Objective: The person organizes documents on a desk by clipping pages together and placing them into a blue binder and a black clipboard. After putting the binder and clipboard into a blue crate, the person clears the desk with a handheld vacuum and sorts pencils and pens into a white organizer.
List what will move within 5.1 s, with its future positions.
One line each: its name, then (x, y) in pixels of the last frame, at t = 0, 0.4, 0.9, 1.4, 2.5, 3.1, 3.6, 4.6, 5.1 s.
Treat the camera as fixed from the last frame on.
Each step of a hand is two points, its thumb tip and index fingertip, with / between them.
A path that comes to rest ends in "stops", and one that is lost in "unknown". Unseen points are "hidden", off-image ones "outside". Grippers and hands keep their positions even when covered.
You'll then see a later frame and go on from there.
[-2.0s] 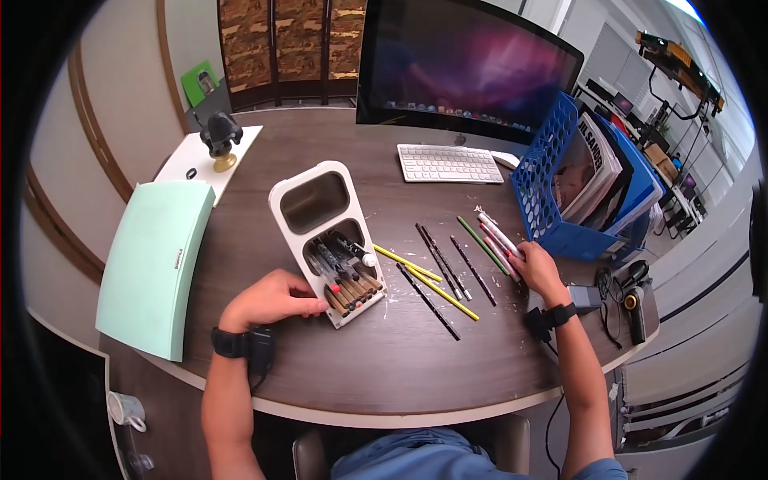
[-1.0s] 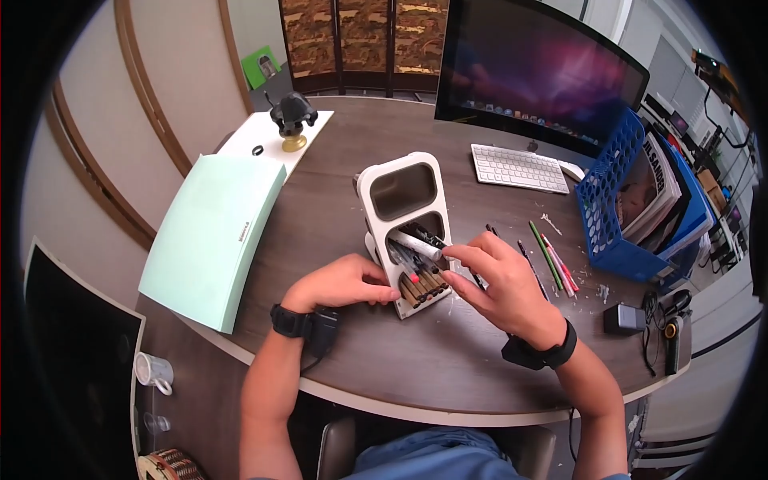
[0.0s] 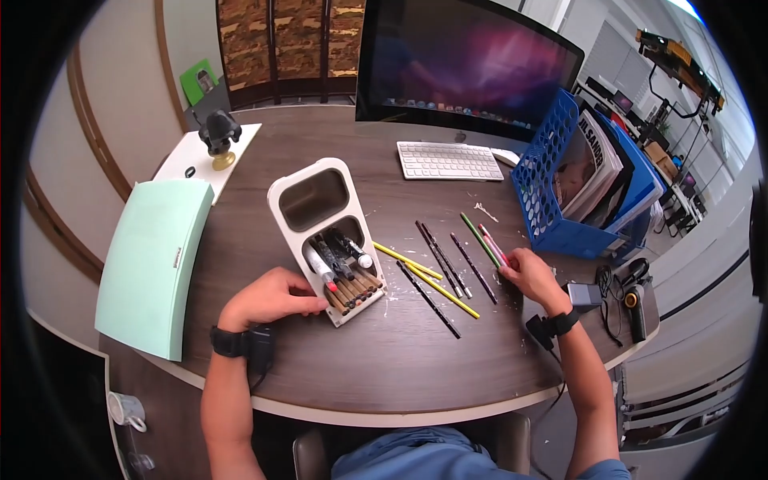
pink and red pens: (494, 248) (480, 245) (346, 253) (343, 260) stops
black patterned pencil: (428, 299) (428, 299) (428, 299) (428, 299) (324, 216) stops
yellow pencil: (443, 292) (443, 292) (443, 292) (443, 292) hidden (433, 287) (407, 221) (307, 227) (307, 227)
yellow pencil: (407, 262) (407, 262) (407, 262) (407, 262) (407, 262) (407, 262) (407, 262) (414, 249) (417, 243)
right hand: (503, 270)/(512, 261) (497, 275)/(492, 260) (365, 263)/(365, 248) (420, 270)/(424, 257) (343, 231)/(330, 212) (441, 291)/(448, 282) (458, 245)/(452, 232) (359, 245)/(347, 223) (451, 247)/(453, 240)

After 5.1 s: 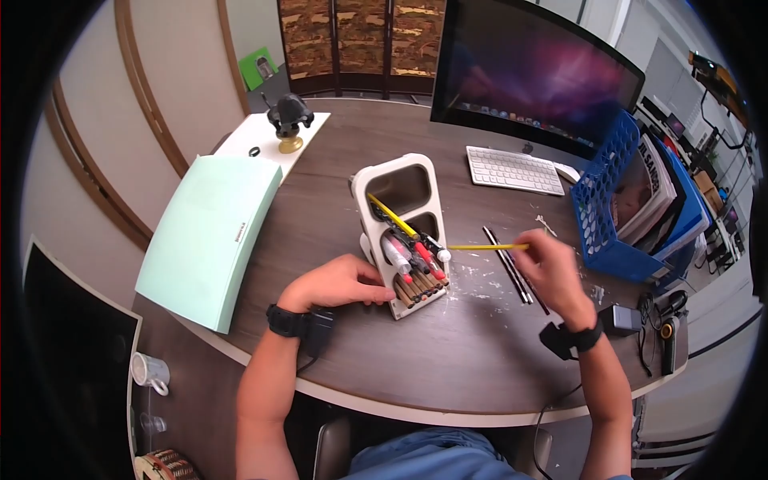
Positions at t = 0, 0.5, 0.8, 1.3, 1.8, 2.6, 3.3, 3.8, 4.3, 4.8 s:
yellow pencil: (486, 247) (402, 214) (396, 212) stops
pair of black and silver pencils: (508, 265) (508, 265) (508, 265) (506, 258) (514, 243) (427, 191) (458, 204) (407, 211) (391, 206) (402, 204)
dark purple pencil: (529, 284) (522, 276) (518, 272) (514, 268) (516, 287) stops
right hand: (518, 255)/(520, 249) (434, 243)/(428, 227) (499, 239)/(498, 226) (522, 286)/(532, 281) (544, 259)/(546, 253) (463, 210)/(457, 207) (503, 236)/(496, 217) (429, 243)/(402, 210) (408, 242)/(394, 216) (531, 269)/(545, 261)

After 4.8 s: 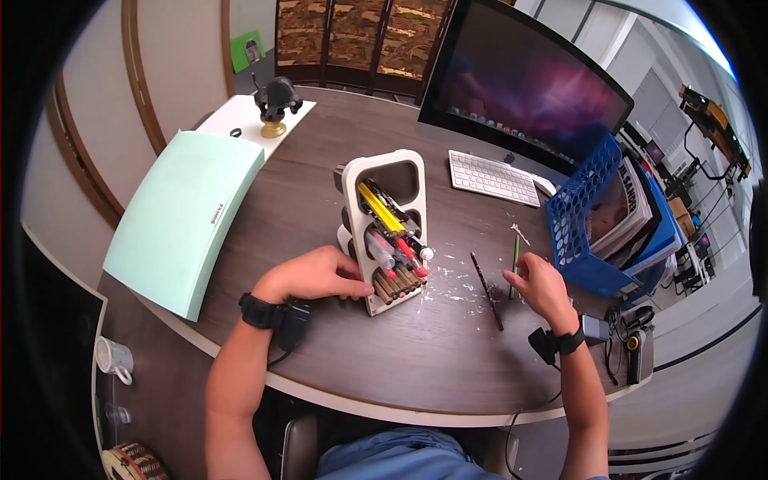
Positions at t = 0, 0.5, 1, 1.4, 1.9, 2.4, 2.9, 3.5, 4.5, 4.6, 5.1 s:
white desk organizer: (384, 229) (387, 228) (386, 229) (384, 228) (390, 213) (379, 164) (360, 116) stops
dark purple pencil: (487, 292) (484, 282) (494, 253) (405, 199) (398, 190) hidden hidden hidden hidden hidden hidden
green pencil: (515, 264) (489, 278) (495, 251) (408, 197) (404, 186) (404, 186) (404, 186) hidden hidden hidden hidden
handheld vacuum: (634, 350) (634, 350) (634, 350) (634, 350) (634, 350) (634, 350) (634, 350) (634, 350) (634, 350) (638, 343) (704, 309)
left hand: (372, 291)/(361, 294) (371, 292)/(365, 292) (374, 291)/(362, 294) (374, 292)/(366, 294) (363, 267)/(355, 263) (345, 199)/(343, 200) (332, 139)/(328, 139) (446, 201)/(439, 147) (462, 277)/(459, 275) (463, 273)/(459, 275) (463, 264)/(459, 276)
right hand: (507, 274)/(520, 268) (499, 310)/(508, 308) (527, 273)/(529, 264) (439, 222)/(443, 205) (474, 259)/(471, 244) (483, 289)/(473, 287) (482, 285)/(472, 285) (480, 282)/(472, 284) (644, 354)/(656, 345) (633, 364)/(645, 355) (673, 327)/(682, 317)

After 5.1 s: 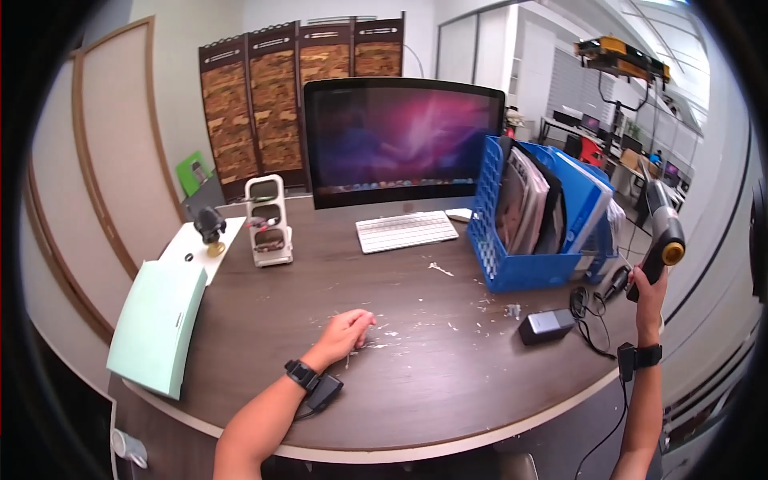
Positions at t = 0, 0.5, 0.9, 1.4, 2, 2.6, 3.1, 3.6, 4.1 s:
handheld vacuum: (662, 232) (423, 140) (460, 206) (376, 270) (360, 298) (353, 353) (610, 329) (630, 308) (617, 311)
left hand: (369, 315)/(373, 326) (370, 317)/(375, 330) (372, 318)/(376, 332) (405, 362)/(401, 363) (407, 383)/(400, 379) (409, 392)/(405, 382) (409, 393)/(405, 386) (411, 376)/(407, 376) (313, 275)/(314, 277)
right hand: (635, 273)/(643, 256) (420, 210)/(424, 192) (472, 262)/(471, 242) (413, 328)/(402, 308) (399, 340)/(386, 320) (410, 386)/(387, 363) (603, 384)/(604, 366) (627, 333)/(640, 319) (559, 328)/(552, 327)

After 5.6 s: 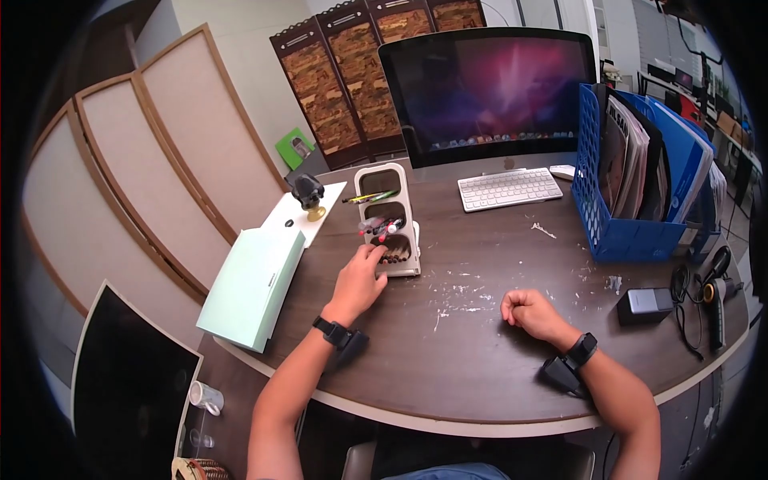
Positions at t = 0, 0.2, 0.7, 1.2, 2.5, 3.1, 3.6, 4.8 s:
bunch of wooden pencils: hidden (391, 253) (419, 296) (424, 316) (453, 319) (453, 319) (453, 319) (470, 314)
bunch of wooden pencils: hidden hidden (391, 252) (391, 252) (421, 307) (453, 300) stops
bunch of wooden pencils: hidden hidden (402, 251) (402, 251) (402, 251) (400, 251) (417, 272) (427, 306)
left hand: (381, 271)/(382, 253) (381, 264)/(382, 252) (407, 318)/(414, 310) (421, 344)/(423, 329) (434, 337)/(431, 319) (405, 264)/(399, 249) (418, 299)/(421, 286) (421, 335)/(427, 319)
right hand: (515, 315)/(507, 321) (514, 313)/(506, 320) (511, 315)/(501, 319) (505, 322)/(493, 319) (502, 324)/(486, 316) (487, 341)/(469, 323) (489, 338)/(472, 322) (488, 333)/(475, 319)

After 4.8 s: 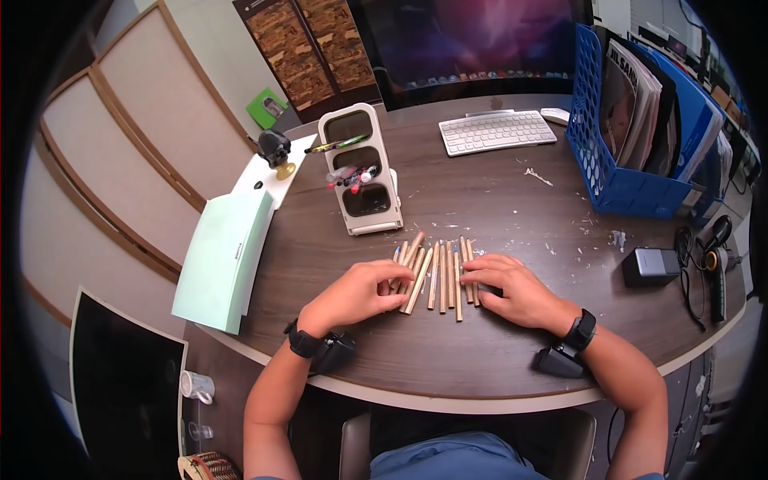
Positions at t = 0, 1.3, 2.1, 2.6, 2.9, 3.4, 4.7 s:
white marker: hidden hidden (450, 193) (481, 236) stops
bunch of wooden pencils: (462, 275) (463, 255) (463, 255) (463, 255) (463, 255) (463, 255) hidden
bunch of assorted pens: hidden (366, 172) (470, 212) (502, 273) (516, 275) (528, 274) (523, 275)
left hand: (406, 302)/(411, 282) (376, 179)/(374, 164) (465, 249)/(472, 228) (490, 327)/(495, 290) (504, 330)/(519, 292) (516, 330)/(531, 294) (494, 313)/(509, 270)

